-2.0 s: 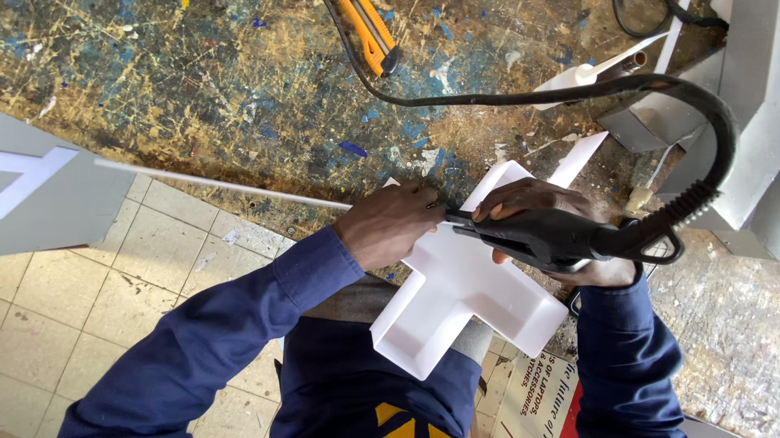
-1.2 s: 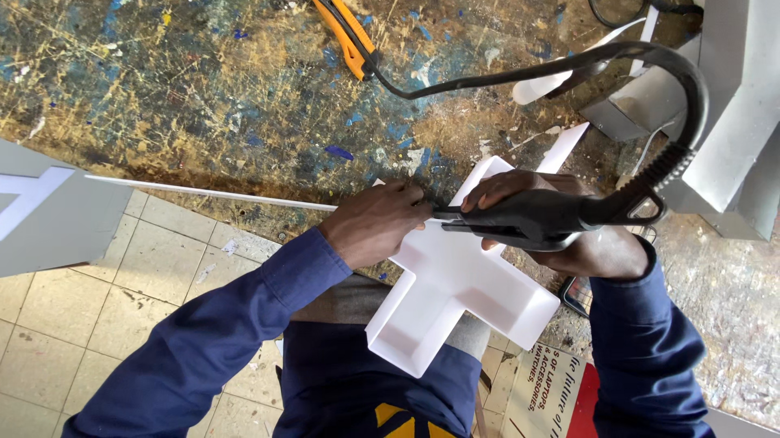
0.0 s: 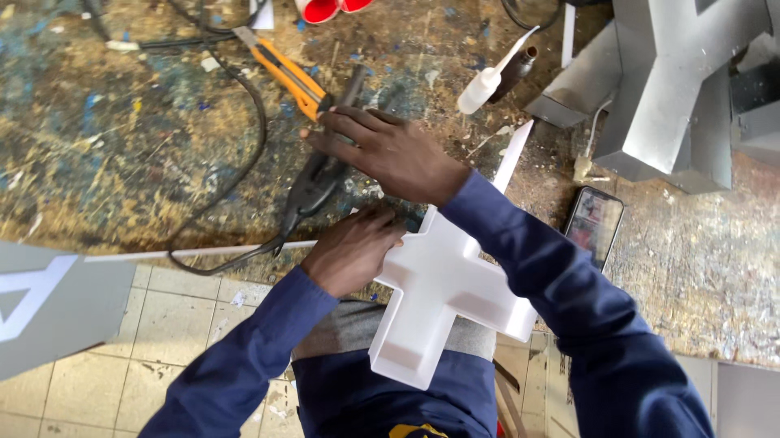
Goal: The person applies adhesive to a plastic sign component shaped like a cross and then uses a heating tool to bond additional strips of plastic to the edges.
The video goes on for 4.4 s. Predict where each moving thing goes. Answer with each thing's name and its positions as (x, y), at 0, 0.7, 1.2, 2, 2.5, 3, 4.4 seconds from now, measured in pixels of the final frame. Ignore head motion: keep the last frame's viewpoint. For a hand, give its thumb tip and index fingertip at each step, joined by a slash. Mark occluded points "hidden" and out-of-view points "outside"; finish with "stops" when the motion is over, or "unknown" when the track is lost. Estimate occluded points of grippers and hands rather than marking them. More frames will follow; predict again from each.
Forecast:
white plastic cross with edge strip: (439, 280) (440, 262) (440, 250) (436, 242) (434, 237) (439, 230) (433, 226)
black corded flat iron: (327, 158) (353, 94) stops
left hand: (393, 241)/(401, 239) (384, 245)/(395, 243) (395, 248)/(397, 248) (401, 263)/(398, 261) (402, 243)/(399, 251) (404, 235)/(399, 243) (399, 224)/(389, 234)
right hand: (354, 157)/(316, 140) (430, 189)/(433, 190) (424, 185)/(439, 197) (425, 174)/(439, 193) stops

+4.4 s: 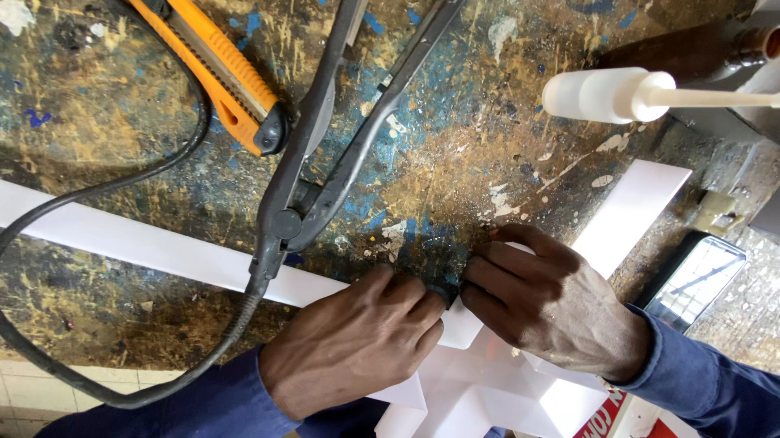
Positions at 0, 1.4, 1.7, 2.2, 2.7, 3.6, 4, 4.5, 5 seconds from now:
left hand: (419, 321)/(404, 333) (423, 319)/(407, 341) (426, 322)/(409, 342) (423, 317)/(414, 333) (426, 317)/(420, 327) (425, 320)/(420, 331) (427, 318)/(422, 330) (424, 316)/(424, 313) (400, 307)/(423, 304)
right hand: (468, 277)/(487, 298) (457, 286)/(484, 298) (461, 281)/(488, 298) (458, 280)/(486, 298) (457, 280)/(487, 299) (454, 285)/(482, 306) (454, 281)/(483, 304) (460, 299)/(470, 305) (482, 304)/(464, 297)

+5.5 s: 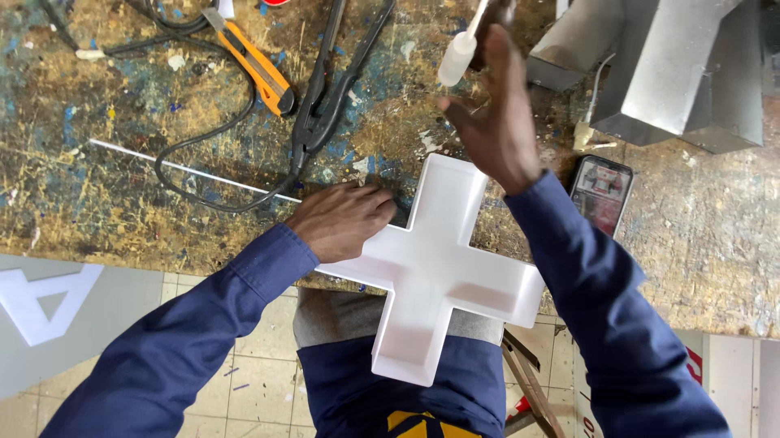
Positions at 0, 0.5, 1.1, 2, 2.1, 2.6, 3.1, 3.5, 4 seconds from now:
white long-nozzle glue bottle: (457, 58) (480, 144) (485, 302) (446, 309) (450, 311) (481, 303) (488, 296) (484, 293) (530, 277)
left hand: (363, 218)/(381, 216) (361, 218)/(374, 217) (366, 217)/(378, 215) (362, 215)/(385, 212) (361, 214)/(384, 213) (381, 221)/(387, 212) (377, 220)/(380, 215) (372, 227)/(378, 214) (372, 228)/(380, 212)
right hand: (438, 99)/(500, 25) (458, 161)/(476, 83) (466, 314)/(489, 292) (437, 310)/(439, 297) (439, 313)/(443, 298) (470, 307)/(478, 289) (469, 300)/(496, 283) (463, 299)/(492, 278) (524, 291)/(545, 274)

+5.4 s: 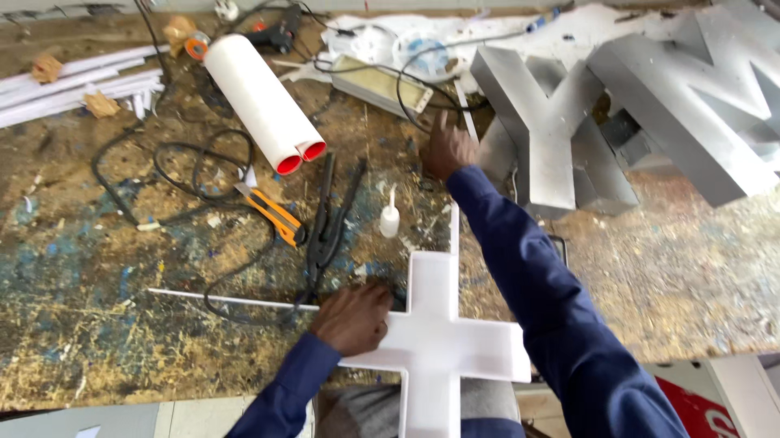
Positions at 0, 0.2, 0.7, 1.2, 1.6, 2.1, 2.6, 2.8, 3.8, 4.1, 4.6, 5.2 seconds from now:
small brown glass bottle: (433, 158) (434, 146) (490, 239) (447, 316) (431, 322) (425, 322) (420, 323) (420, 323) (418, 325) (417, 325) (418, 324) (440, 196)
right hand: (423, 148)/(440, 116) (432, 146)/(440, 123) (478, 258)/(489, 227) (445, 327)/(435, 304) (432, 333)/(418, 310) (431, 331)/(414, 309) (425, 335)/(409, 314) (426, 334)/(409, 312) (422, 331)/(404, 312) (420, 332)/(404, 311) (421, 331)/(404, 311) (432, 205)/(442, 180)

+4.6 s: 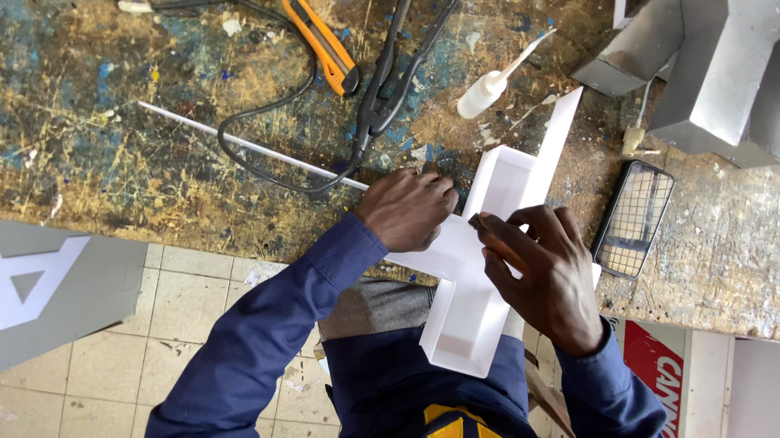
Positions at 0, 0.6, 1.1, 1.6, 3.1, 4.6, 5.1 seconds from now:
white plastic cross with edge strip: (481, 255) (480, 258) (480, 259) (481, 257) (509, 237) (513, 231) (529, 232)
small brown glass bottle: (500, 242) (600, 73) (540, 57) (529, 58) stops
left hand: (435, 221)/(444, 203) (431, 216)/(440, 200) (429, 219)/(439, 202) (431, 218)/(440, 201) (447, 210)/(444, 200) (408, 199)/(408, 188) (423, 226)/(419, 210)
right hand: (492, 248)/(481, 221) (576, 86)/(614, 49) (532, 71)/(560, 24) (554, 217)/(597, 154) (555, 212)/(547, 190) (490, 202)/(476, 203) (506, 207)/(492, 195)

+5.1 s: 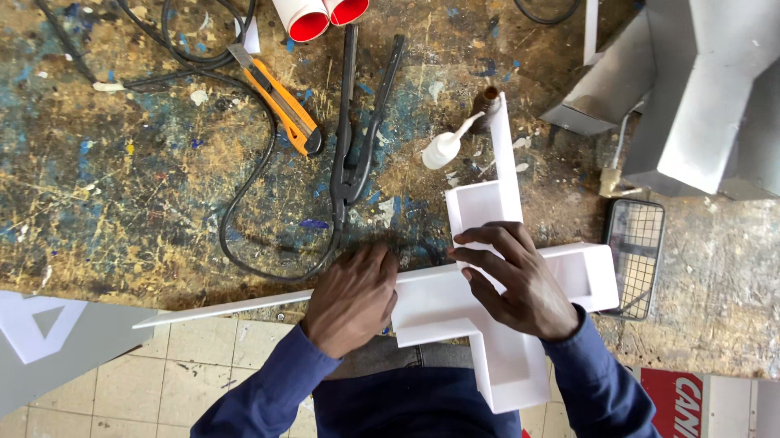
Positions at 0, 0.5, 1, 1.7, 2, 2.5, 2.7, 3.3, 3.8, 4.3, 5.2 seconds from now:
white plastic cross with edge strip: (494, 292) (487, 287) (492, 295) (491, 287) (493, 291) (489, 293) (492, 295) (482, 290) (473, 283) stops
black corded flat iron: (360, 128) (360, 128) (328, 162) (469, 293) (472, 291) (483, 288) (484, 306) (452, 325) (447, 335) (432, 340) (433, 334)
left hand: (390, 283)/(387, 265) (392, 280)/(389, 265) (392, 286)/(388, 271) (376, 282)/(381, 269) (371, 283)/(381, 275) (378, 292)/(379, 265) (372, 284)/(380, 271) (360, 285)/(380, 270) (364, 291)/(383, 272) (372, 297)/(381, 275) (368, 288)/(378, 277)
right hand: (468, 269)/(452, 257) (448, 247)/(433, 244) (320, 172)/(300, 173) (454, 350)/(450, 286) (445, 353)/(446, 310) (444, 334)/(444, 276) (432, 344)/(447, 287) (406, 351)/(414, 297) (395, 351)/(408, 299) (383, 354)/(399, 306) (375, 344)/(385, 293)

